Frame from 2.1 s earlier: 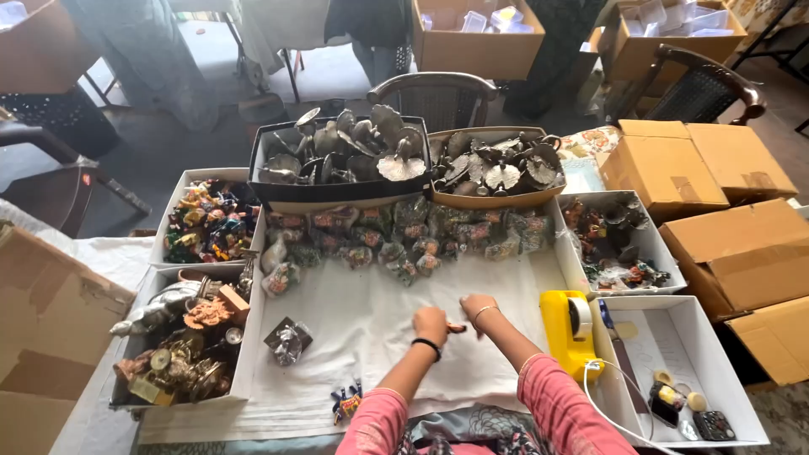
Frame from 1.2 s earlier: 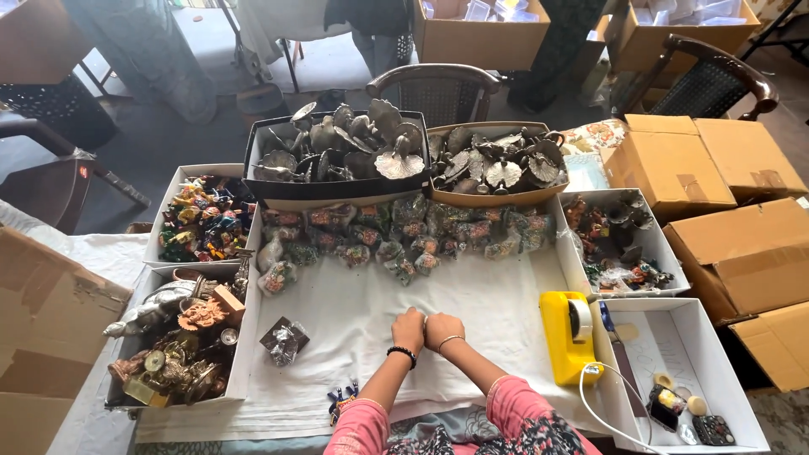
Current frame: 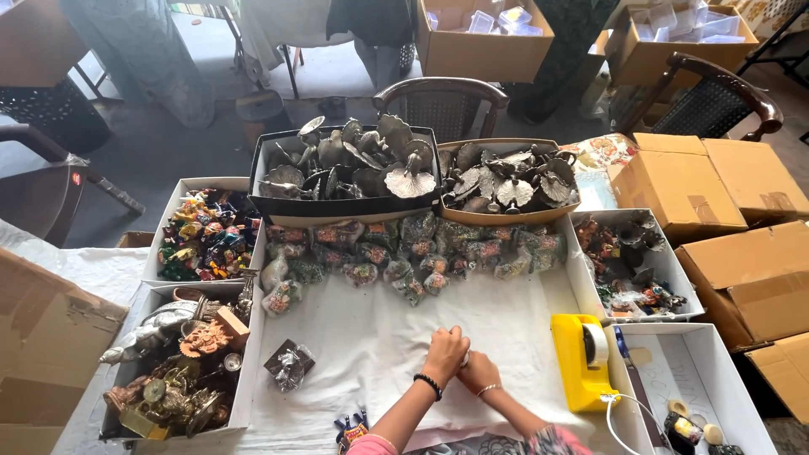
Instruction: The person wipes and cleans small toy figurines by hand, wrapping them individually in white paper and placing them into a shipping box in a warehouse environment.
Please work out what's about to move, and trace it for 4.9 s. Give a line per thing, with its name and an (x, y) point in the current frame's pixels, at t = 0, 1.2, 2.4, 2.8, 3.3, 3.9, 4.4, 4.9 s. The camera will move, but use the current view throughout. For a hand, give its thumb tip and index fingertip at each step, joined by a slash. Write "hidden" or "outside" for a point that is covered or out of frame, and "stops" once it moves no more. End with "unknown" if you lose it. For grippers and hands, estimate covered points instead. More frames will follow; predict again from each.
white wiping tissue: hidden (467, 334) (435, 345) (432, 343) (430, 339) (447, 343) (463, 346) (449, 350)
left hand: (456, 350)/(458, 347) (439, 365)/(431, 345) (426, 354)/(428, 356) (424, 344)/(421, 350) (424, 344)/(423, 349) (428, 355)/(430, 361) (423, 355)/(425, 359) (422, 357)/(425, 363)
right hand: (451, 364)/(460, 367) (469, 353)/(477, 315) (436, 355)/(432, 340) (445, 355)/(435, 330) (442, 364)/(427, 333) (447, 366)/(435, 335) (467, 344)/(467, 336) (450, 352)/(468, 330)

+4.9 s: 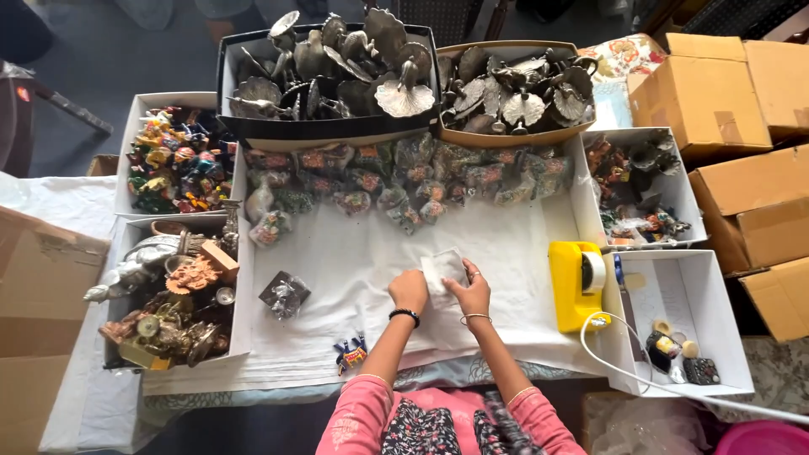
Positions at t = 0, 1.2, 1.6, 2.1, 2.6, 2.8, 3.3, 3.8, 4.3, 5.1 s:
white wiping tissue: (444, 273) (425, 269) (437, 277) (431, 274) (434, 277) (428, 276) (426, 278) (424, 281) (432, 282) (431, 287)
left hand: (415, 278)/(418, 283) (418, 269)/(414, 267) (417, 280)/(416, 289) stops
right hand: (444, 275)/(463, 253) (439, 274)/(425, 250) (440, 293)/(429, 263) (435, 281)/(423, 271) (442, 289)/(424, 286) (445, 288)/(426, 280) (440, 286)/(420, 280) (436, 290)/(418, 282) (435, 292)/(425, 276) (428, 285)/(427, 278)

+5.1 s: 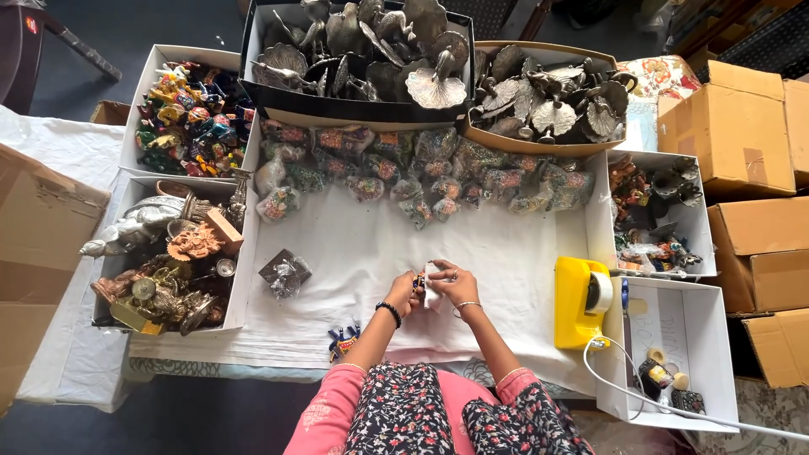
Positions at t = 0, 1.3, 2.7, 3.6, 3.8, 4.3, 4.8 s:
left hand: (414, 273)/(420, 279) (422, 268)/(425, 292) (419, 303)/(422, 305) (424, 299)/(423, 297) (431, 298)/(426, 293) (430, 282)/(430, 283) (428, 283)/(429, 282)
right hand: (431, 283)/(430, 275) (431, 246)/(435, 248) (435, 294)/(432, 281) (444, 306)/(446, 291) (453, 315)/(448, 305) (446, 305)/(448, 299) (444, 282)/(445, 285)

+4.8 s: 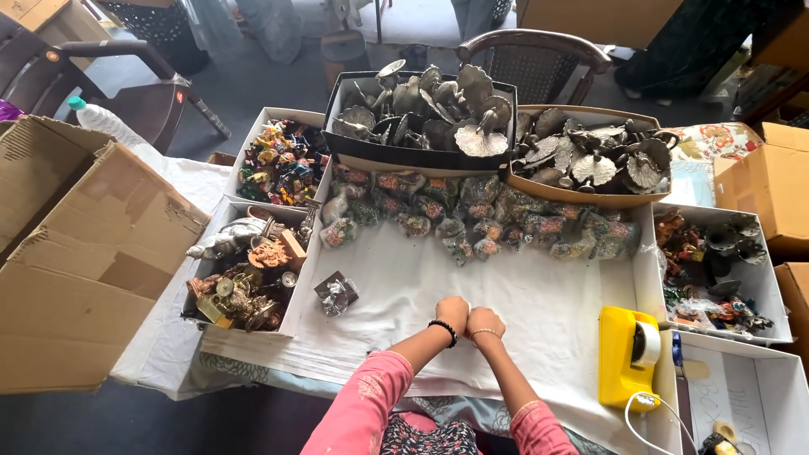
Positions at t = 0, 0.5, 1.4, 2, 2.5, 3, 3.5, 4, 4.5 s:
small black and orange elephant figurine: hidden hidden hidden hidden hidden (463, 345) (462, 341) (434, 335) hidden
white wiping tissue: hidden hidden hidden hidden (467, 317) (468, 336) (478, 335) (483, 307) (435, 290)
left hand: (459, 316)/(459, 315) (460, 313)/(456, 314) (462, 306)/(460, 304) (461, 305)/(460, 305) (455, 316)/(458, 308) (456, 354)/(456, 333) (462, 342)/(467, 338) (427, 319)/(437, 318) (422, 298)/(455, 293)
right hand: (473, 315)/(474, 319) (469, 317)/(471, 321) (467, 315)/(471, 315) (470, 320)/(474, 318) (469, 324)/(471, 316) (458, 367)/(466, 350) (480, 316)/(472, 337) (476, 303)/(468, 310) (434, 302)/(446, 274)

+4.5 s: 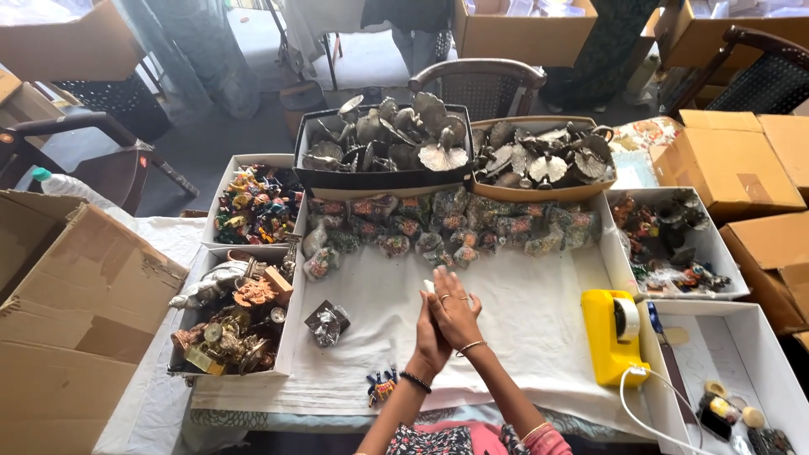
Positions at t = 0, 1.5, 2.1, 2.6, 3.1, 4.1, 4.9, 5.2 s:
small black and orange elephant figurine: hidden (427, 311) (407, 297) hidden hidden (407, 299) (443, 312) (445, 325)
white wiping tissue: (430, 287) (467, 294) (427, 296) (442, 309) (437, 308) (429, 306) (451, 321) (458, 325)
left hand: (419, 293)/(448, 285) (400, 296)/(412, 282) (409, 287)/(411, 275) (419, 290)/(436, 278) (409, 293)/(425, 281) (413, 298)/(417, 279) (431, 304)/(441, 291) (426, 307)/(437, 301)
right hand: (430, 297)/(437, 272) (459, 294)/(470, 301) (432, 318)/(435, 290) (449, 290)/(447, 272) (440, 318)/(440, 290) (445, 331)/(447, 325) (463, 305)/(458, 291) (463, 295)/(449, 312)

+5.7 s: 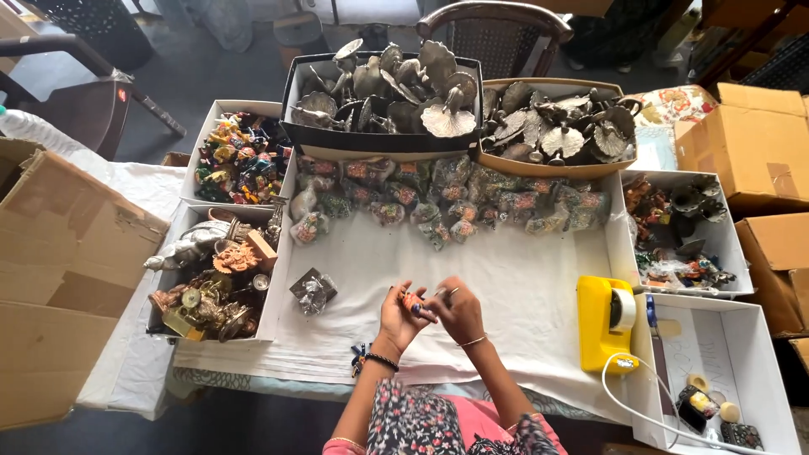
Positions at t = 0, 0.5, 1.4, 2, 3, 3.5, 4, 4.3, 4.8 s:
small black and orange elephant figurine: (413, 303) (417, 315) (434, 292) (444, 280) (444, 271) (458, 286) (474, 302) (454, 321) (461, 313)
white wiping tissue: (441, 297) (419, 291) (454, 284) (471, 280) hidden hidden (482, 306) (450, 301) (464, 288)
left hand: (392, 283)/(411, 283) (392, 281)/(414, 268) (457, 274)/(452, 274) (455, 281)/(448, 257) (437, 287)/(436, 245) (440, 299)/(443, 248) (468, 301)/(468, 281) (439, 334)/(447, 293) (454, 334)/(460, 285)
right hand: (421, 306)/(436, 299) (432, 299)/(438, 294) (457, 287)/(439, 286) (473, 273)/(475, 275) (441, 291)/(438, 283) (450, 277)/(446, 275) (485, 293)/(486, 289) (466, 303)/(460, 294) (472, 292)/(470, 284)

